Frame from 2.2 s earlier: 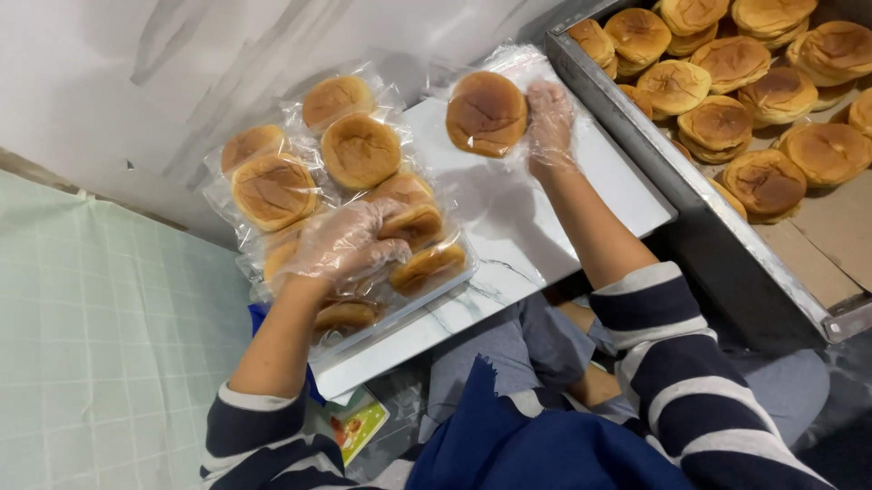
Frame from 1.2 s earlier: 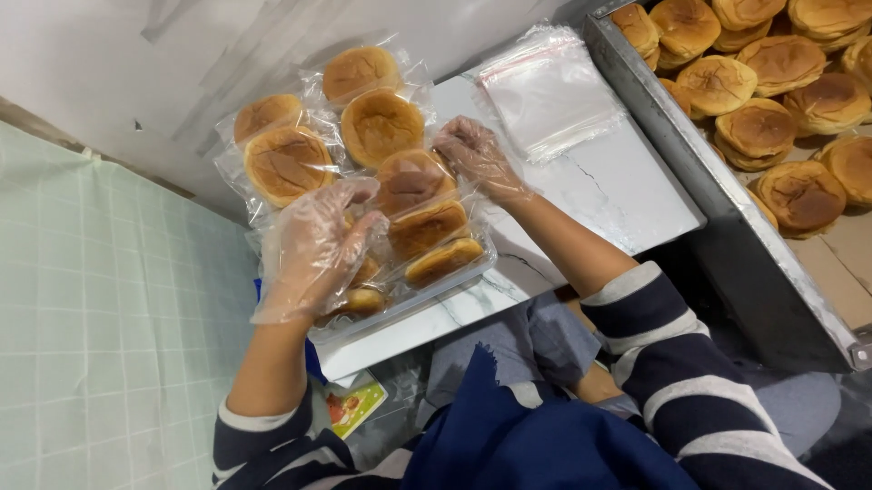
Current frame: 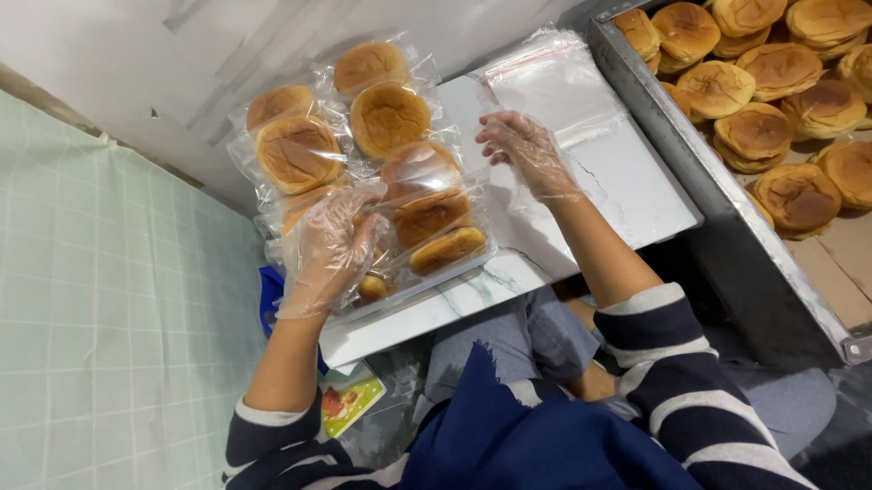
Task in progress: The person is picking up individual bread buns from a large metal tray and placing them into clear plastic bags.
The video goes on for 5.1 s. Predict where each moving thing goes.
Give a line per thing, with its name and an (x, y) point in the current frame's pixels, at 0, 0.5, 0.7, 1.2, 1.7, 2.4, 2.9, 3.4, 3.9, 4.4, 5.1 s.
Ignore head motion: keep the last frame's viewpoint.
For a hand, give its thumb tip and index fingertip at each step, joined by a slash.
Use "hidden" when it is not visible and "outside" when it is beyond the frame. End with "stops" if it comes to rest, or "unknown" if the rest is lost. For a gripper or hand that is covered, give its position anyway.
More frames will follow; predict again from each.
left hand: (374, 217)/(381, 199) (394, 267)/(379, 257) (383, 270)/(379, 259) (402, 253)/(392, 251) (376, 245)/(369, 237) (369, 226)/(360, 221) (370, 221)/(359, 220) (366, 224)/(355, 220) (371, 226)/(366, 226) (376, 220)/(375, 210) (556, 243)/(566, 215)
right hand: (488, 125)/(484, 119) (477, 219)/(471, 204) (472, 221)/(469, 206) (483, 219)/(484, 214) (489, 198)/(488, 197) (465, 178)/(462, 183) (498, 169)/(494, 182) (624, 123)/(631, 123) (509, 163)/(523, 142) (527, 131)/(530, 128) (581, 128)/(570, 133)

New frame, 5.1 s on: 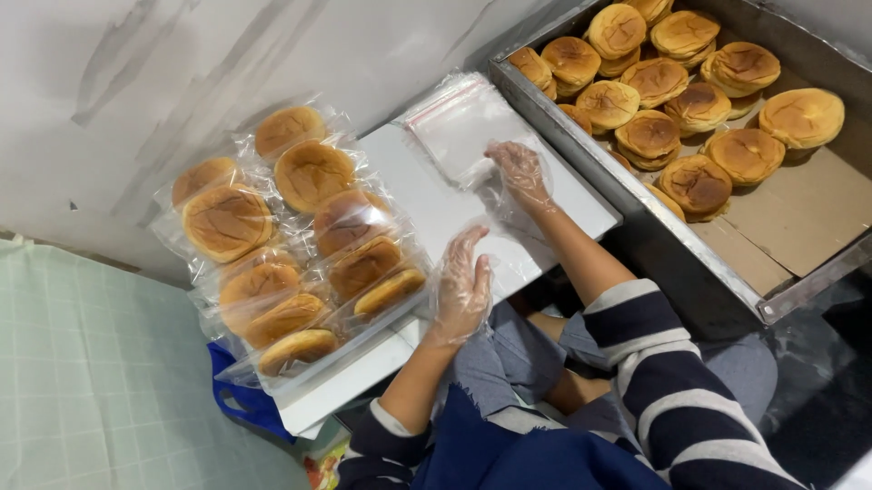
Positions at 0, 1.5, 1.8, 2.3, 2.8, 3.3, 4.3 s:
clear plastic bag: (465, 129) (465, 129) (465, 129) (449, 124) (445, 121) (451, 123) (489, 10)
left hand: (484, 256)/(488, 229) (494, 177)/(440, 147) (495, 171)/(440, 145) (493, 174)/(442, 147) (490, 175)/(440, 148) (490, 173)/(438, 148) (488, 151)/(444, 132)
right hand: (494, 148)/(487, 154) (478, 86)/(472, 76) (470, 83)/(460, 76) (470, 93)/(463, 80) (478, 83)/(481, 88) (461, 92)/(463, 84) (540, 26)/(545, 20)

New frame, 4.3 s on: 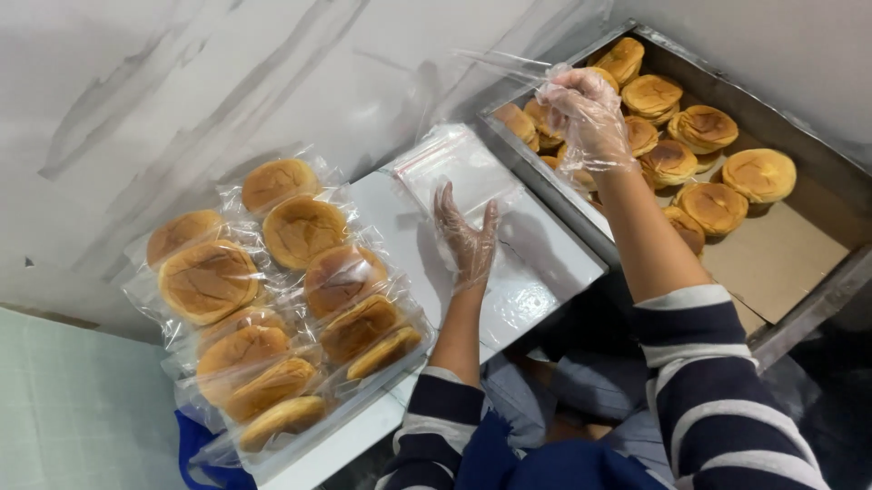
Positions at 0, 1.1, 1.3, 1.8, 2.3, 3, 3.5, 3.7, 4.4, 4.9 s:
clear plastic bag: (511, 79) (618, 216) (624, 216) (594, 242) (597, 246) (618, 240) (614, 256) (602, 257) (604, 243) (607, 228)
left hand: (495, 204)/(451, 184) (534, 230)/(545, 214) (535, 234)/(546, 216) (539, 233)/(549, 219) (535, 230)/(547, 219) (506, 211)/(562, 196) (548, 218)/(562, 185) (549, 211)/(566, 186) (535, 196)/(563, 184) (563, 202)/(588, 185)
right hand: (554, 93)/(559, 88) (645, 216)/(653, 208) (643, 224)/(662, 220) (634, 226)/(644, 214) (631, 232)/(631, 227) (691, 217)/(661, 211) (682, 226)/(649, 214) (658, 251)/(627, 218) (630, 205)/(599, 184) (639, 188)/(606, 172)

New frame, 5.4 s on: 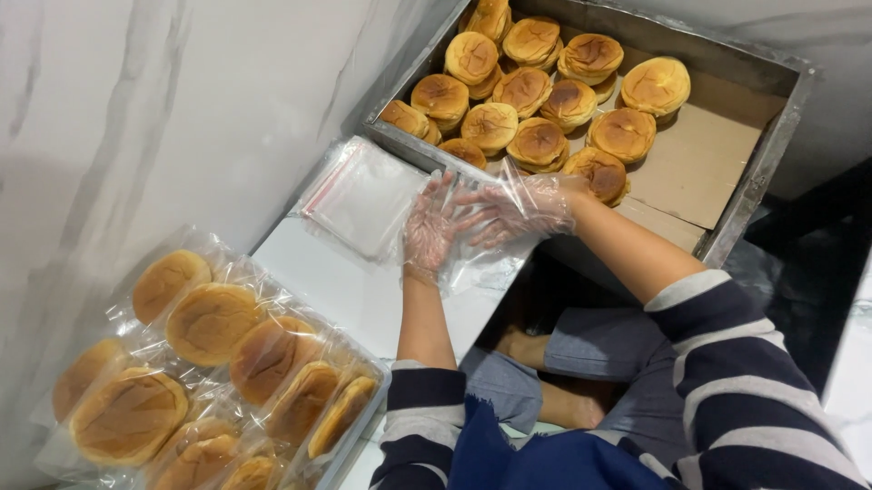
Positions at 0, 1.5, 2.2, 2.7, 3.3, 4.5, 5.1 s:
clear plastic bag: (490, 225) (461, 230) (454, 223) (459, 236) (464, 234) (476, 203) (478, 200)
golden bread bun: (471, 57) (471, 57) (477, 50) (543, 54) (513, 137) (495, 166) (491, 167)
left hand: (422, 198)/(433, 179) (385, 208)/(390, 198) (382, 202)/(388, 198) (386, 204)/(393, 199) (389, 203)/(399, 193) (416, 196)/(430, 180) (425, 197)/(440, 181)
right hand: (481, 184)/(455, 194) (504, 60)/(507, 65) (494, 37)/(491, 50) (564, 42)/(558, 39) (532, 135)/(530, 115) (526, 140)/(522, 132) (517, 146)/(518, 133)

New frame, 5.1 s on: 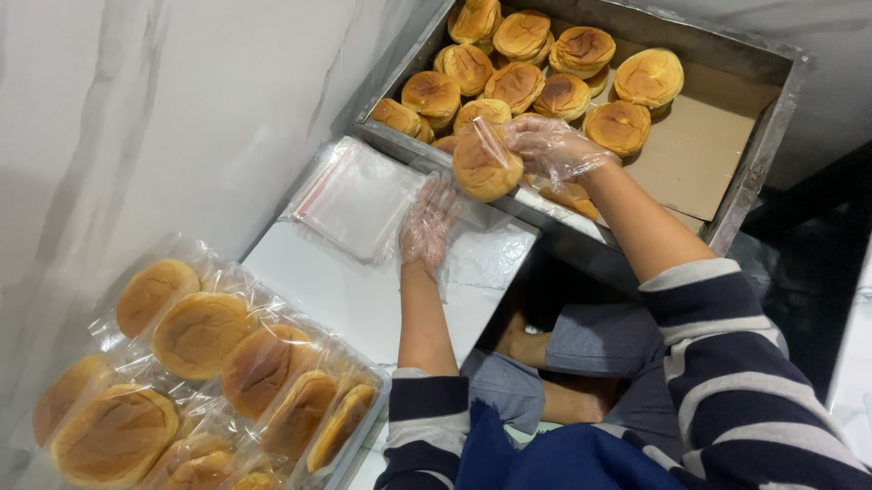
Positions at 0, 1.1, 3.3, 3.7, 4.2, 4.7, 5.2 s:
clear plastic bag: (474, 197) (474, 190) (469, 190) (468, 183) (464, 176) stops
golden bread bun: (486, 163) (480, 171) (473, 176) (472, 168) (470, 165) (465, 174) (461, 173)
left hand: (419, 196)/(434, 178) (420, 192)/(429, 169) (422, 193)/(438, 169) (420, 193)/(433, 170) (413, 192)/(422, 165) (416, 195)/(427, 171) (411, 194)/(430, 171)
right hand: (513, 141)/(513, 127) (504, 153)/(497, 141) (491, 157)/(483, 137) (495, 163)/(475, 134) (490, 146)/(478, 136) (489, 166)/(471, 154) (489, 171)/(475, 149)

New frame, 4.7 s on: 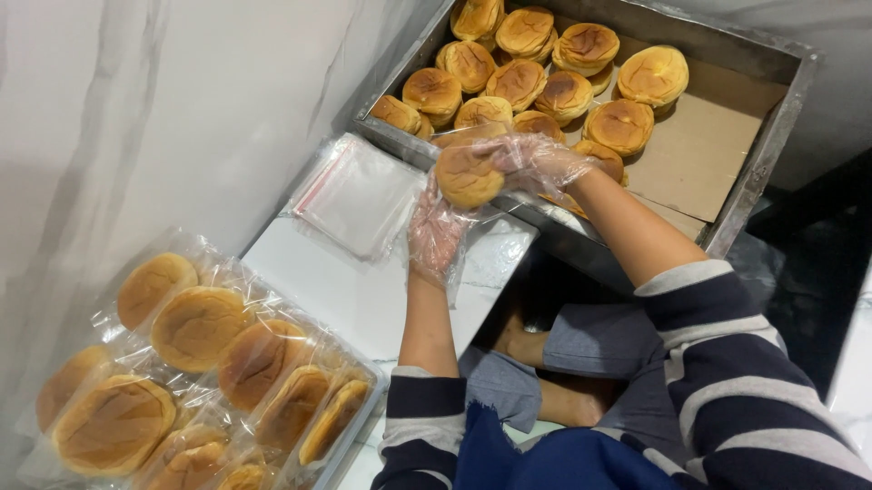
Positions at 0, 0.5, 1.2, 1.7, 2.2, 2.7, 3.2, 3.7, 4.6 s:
clear plastic bag: (469, 177) (465, 176) (459, 185) (452, 176) (467, 195) (489, 232) (473, 241) stops
golden bread bun: (469, 173) (465, 172) (457, 189) (444, 186) (460, 200) (494, 244) (479, 251) stops
left hand: (420, 194)/(432, 170) (415, 192)/(434, 170) (428, 190)/(439, 175) (413, 196)/(429, 183) (426, 210)/(444, 195) (438, 239)/(440, 226) (424, 239)/(422, 234) (420, 236)/(420, 236) (420, 239)/(417, 244)
right hand: (493, 165)/(476, 153) (494, 170)/(480, 148) (480, 182)/(469, 149) (544, 128)/(525, 143) (509, 192)/(514, 192) (530, 200)/(533, 205) (521, 214)/(526, 220) (525, 218)/(532, 218) (526, 220)/(523, 228)

